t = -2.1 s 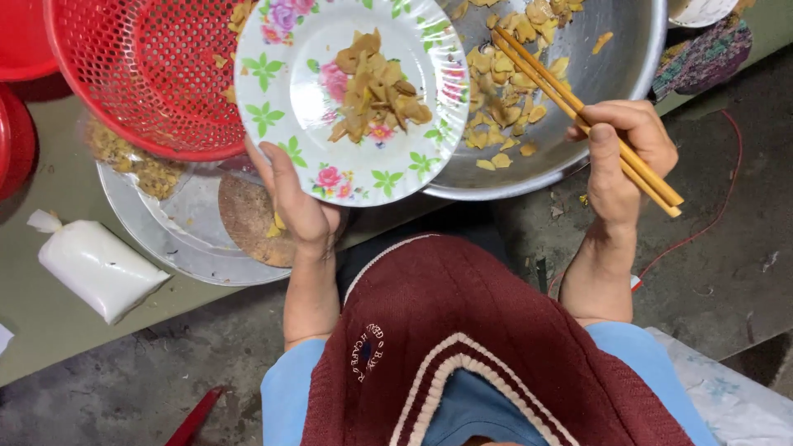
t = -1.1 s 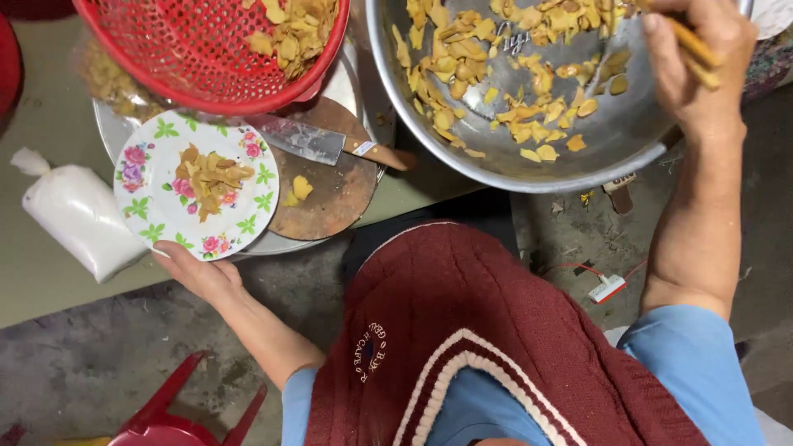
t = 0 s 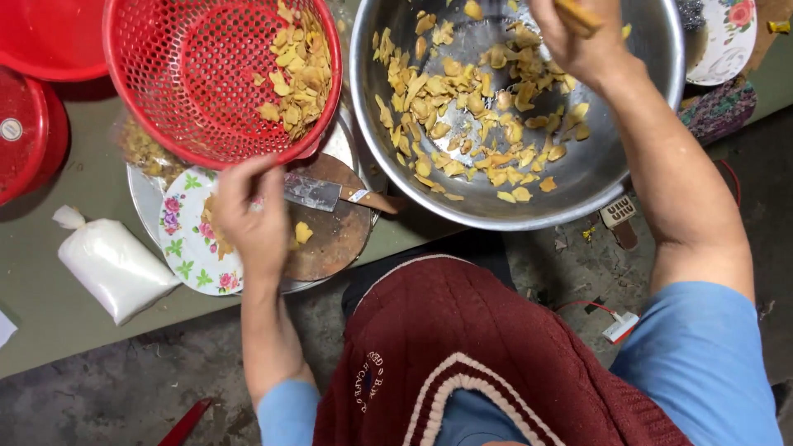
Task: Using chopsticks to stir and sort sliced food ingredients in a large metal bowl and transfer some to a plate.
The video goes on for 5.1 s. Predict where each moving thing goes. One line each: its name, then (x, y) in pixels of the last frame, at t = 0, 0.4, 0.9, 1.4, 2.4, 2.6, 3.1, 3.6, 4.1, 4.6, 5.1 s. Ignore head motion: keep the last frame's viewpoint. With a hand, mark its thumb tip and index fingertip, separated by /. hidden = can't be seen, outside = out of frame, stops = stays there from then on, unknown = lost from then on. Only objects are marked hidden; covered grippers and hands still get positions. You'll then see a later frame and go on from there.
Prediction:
wooden chopstick: (567, 15) (475, 121) (382, 80) (383, 147) (422, 154) (422, 76) (451, 148) (491, 132) (464, 98) (429, 35) (422, 66)
wooden chopstick: (580, 12) (502, 119) (630, 80) (538, 200) (574, 185) (632, 111) (640, 196) (665, 167) (651, 173) (606, 98) (613, 99)
loose pile of ginger slices: (477, 102) (509, 88) (489, 107) (491, 116) (508, 110) (517, 108) (524, 115) (524, 117) (527, 102) (511, 105) (500, 105)
left hand: (276, 169)/(274, 162) (482, 142)/(490, 101) (382, 76)/(383, 73) (392, 147)/(393, 141) (412, 153)/(415, 152) (418, 73)/(419, 78) (446, 138)/(449, 139) (491, 122)/(488, 126) (463, 93)/(466, 99) (442, 18)/(444, 11) (425, 65)/(428, 69)
right hand: outside/(539, 4) (458, 131)/(434, 110) (605, 70)/(620, 85) (503, 193)/(497, 193) (582, 194)/(563, 190) (622, 94)/(610, 104) (659, 182)/(635, 191) (680, 134)/(665, 165) (644, 163)/(637, 170) (583, 98)/(598, 92) (602, 113)/(608, 126)

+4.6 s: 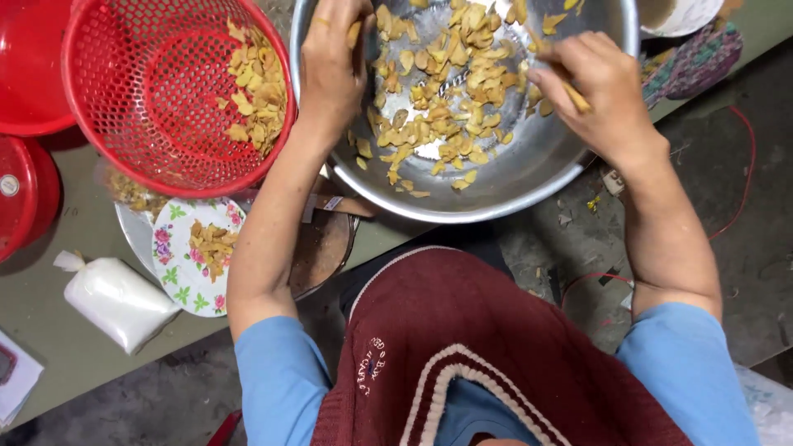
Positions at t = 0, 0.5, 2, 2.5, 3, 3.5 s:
wooden chopstick: (354, 32) (357, 65) (312, 102) (331, 109) (347, 123) (345, 120)
wooden chopstick: (554, 66) (563, 65) (490, 83) (470, 58) (522, 103) (503, 146)
loose pile of ginger slices: (449, 89) (443, 90) (414, 111) (413, 108) (431, 102) (439, 96)
left hand: (364, 14)/(365, 6) (361, 62)/(362, 67) (312, 101)/(318, 105) (342, 96)/(342, 103) (339, 122)/(344, 126) (345, 121)/(347, 123)
right hand: (530, 69)/(545, 61) (554, 81)/(564, 93) (461, 87)/(452, 85) (443, 55)/(440, 41) (495, 100)/(490, 110) (514, 155)/(502, 155)

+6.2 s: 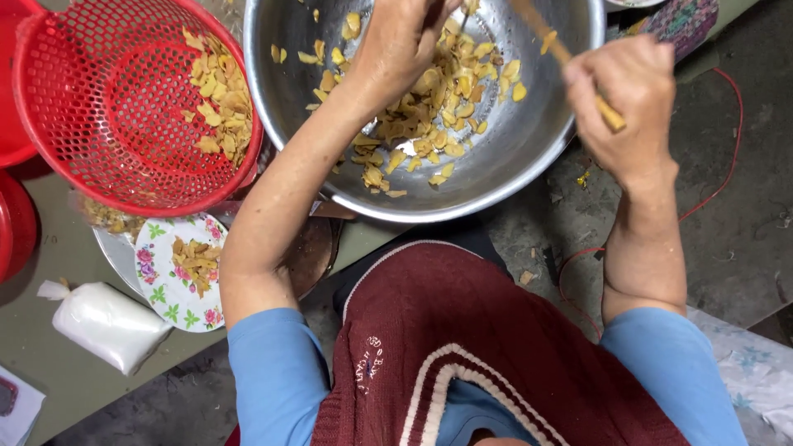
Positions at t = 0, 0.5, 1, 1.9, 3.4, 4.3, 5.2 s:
wooden chopstick: hidden (475, 60) (480, 80) (388, 100) (291, 147) (261, 184) (286, 137)
wooden chopstick: (567, 62) (552, 134) (587, 137) (528, 152) (501, 165) (430, 189) (456, 186)
loose pile of ginger slices: (428, 99) (400, 97) (384, 97) (432, 98) (393, 111) (386, 98) (392, 97)
right hand: (565, 68)/(574, 85) (564, 123)/(575, 146) (589, 126)/(597, 158) (527, 151)/(530, 160) (490, 166)/(493, 172) (435, 201)/(436, 199) (438, 195)/(440, 190)

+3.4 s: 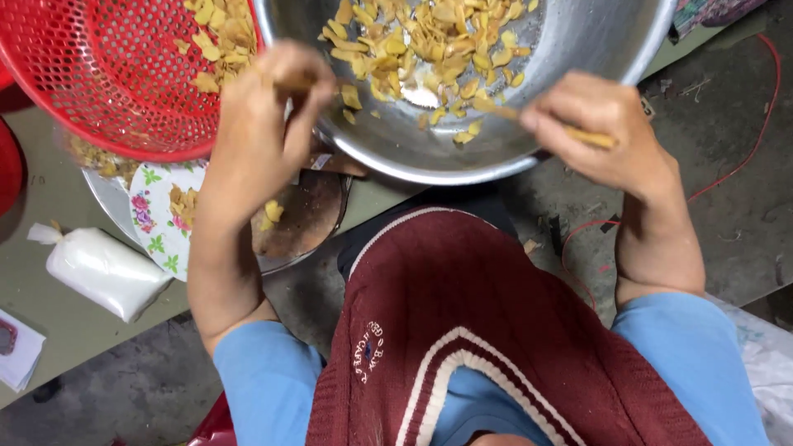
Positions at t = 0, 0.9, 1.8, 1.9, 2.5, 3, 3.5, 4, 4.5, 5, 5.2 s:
wooden chopstick: (304, 84) (267, 129) (296, 73) (330, 94) (354, 124) (395, 143) (412, 113) (311, 114) (300, 98) (285, 32) (317, 58)
wooden chopstick: (543, 123) (459, 147) (490, 145) (505, 148) (574, 90) (607, 136) (583, 73) (515, 59) (443, 6) outside outside
loose pile of ginger slices: (428, 47) (419, 29) (421, 31) (426, 34) (434, 43) (442, 44) (444, 26) (432, 25) (402, 43) (407, 34) (412, 24)
left hand: (330, 80)/(322, 89) (278, 124)/(277, 128) (304, 81)/(308, 80) (332, 97)/(333, 95) (374, 111)/(381, 112) (402, 141)/(404, 142) (410, 110)/(414, 111) (325, 116)/(324, 109) (307, 103)/(308, 95) (295, 55)/(305, 46) (315, 58)/(324, 53)
right hand: (531, 124)/(532, 131) (465, 161)/(464, 159) (468, 154)/(470, 148) (473, 136)/(477, 140) (591, 78)/(587, 109) (611, 107)/(603, 128) (570, 57)/(587, 92) (514, 65)/(531, 77) outside/(432, 7) outside outside

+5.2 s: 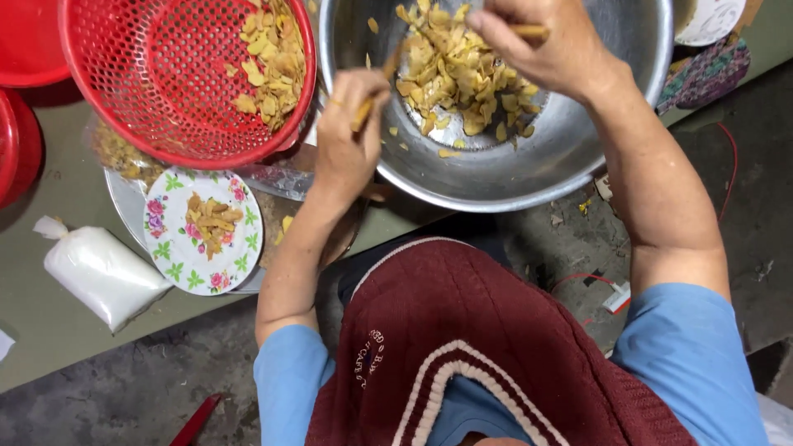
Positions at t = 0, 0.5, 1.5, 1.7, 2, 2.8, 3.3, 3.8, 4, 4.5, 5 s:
wooden chopstick: (377, 89) (379, 44) (333, 111) (342, 122) (346, 127) (342, 155) (372, 142) (362, 152) (373, 152) (381, 139) (424, 105)
wooden chopstick: (508, 30) (493, 40) (459, 168) (469, 148) (463, 140) (461, 184) (474, 156) (456, 178) (452, 151) (554, 131) (536, 114)
loose pile of ginger slices: (461, 72) (463, 77) (465, 73) (466, 74) (472, 75) (469, 76) (470, 76) (471, 70) (475, 70) (474, 68) (480, 66)
left hand: (374, 89)/(384, 86) (382, 54)/(387, 57) (341, 123)/(344, 120) (344, 133)/(344, 131) (345, 138)/(348, 134) (345, 167)/(346, 163) (373, 153)/(375, 152) (368, 165)/(372, 161) (376, 165)/(379, 161) (380, 142)/(386, 138) (422, 103)/(430, 101)
right hand: (470, 21)/(491, 39) (466, 45)/(478, 51) (462, 189)/(461, 188) (462, 177)/(465, 171) (456, 174)/(459, 162) (463, 201)/(461, 190) (470, 187)/(471, 174) (453, 198)/(452, 186) (440, 166)/(442, 154) (530, 113)/(524, 111) (537, 102)/(523, 112)

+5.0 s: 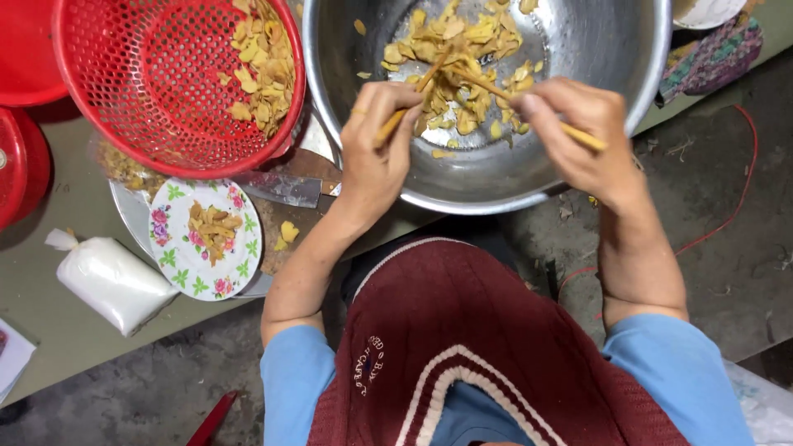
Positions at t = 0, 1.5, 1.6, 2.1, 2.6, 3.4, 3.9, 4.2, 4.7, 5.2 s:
wooden chopstick: (409, 104) (422, 63) (412, 69) (402, 91) (402, 88) (400, 126) (398, 92) (377, 75) (389, 62) (386, 39)
wooden chopstick: (527, 108) (535, 70) (553, 67) (569, 98) (560, 93) (545, 126) (542, 97) (586, 72) (603, 34) (570, 17)
loose pile of ginger slices: (458, 64) (460, 62) (463, 60) (466, 64) (466, 71) (460, 75) (451, 74) (448, 77) (455, 75) (453, 65)
left hand: (407, 102)/(415, 100) (424, 65)/(427, 73) (415, 65)/(421, 69) (403, 94)/(403, 98) (401, 93)/(408, 92) (406, 122)/(402, 130) (406, 90)/(407, 99) (385, 74)/(382, 83) (397, 55)/(400, 61) (397, 33)/(394, 41)
right hand: (527, 95)/(514, 106) (535, 55)/(526, 78) (549, 44)/(532, 67) (572, 90)/(562, 104) (557, 79)/(542, 92) (541, 117)/(537, 140) (539, 74)/(526, 100) (597, 40)/(574, 70) outside/(582, 44) (538, 6)/(551, 13)

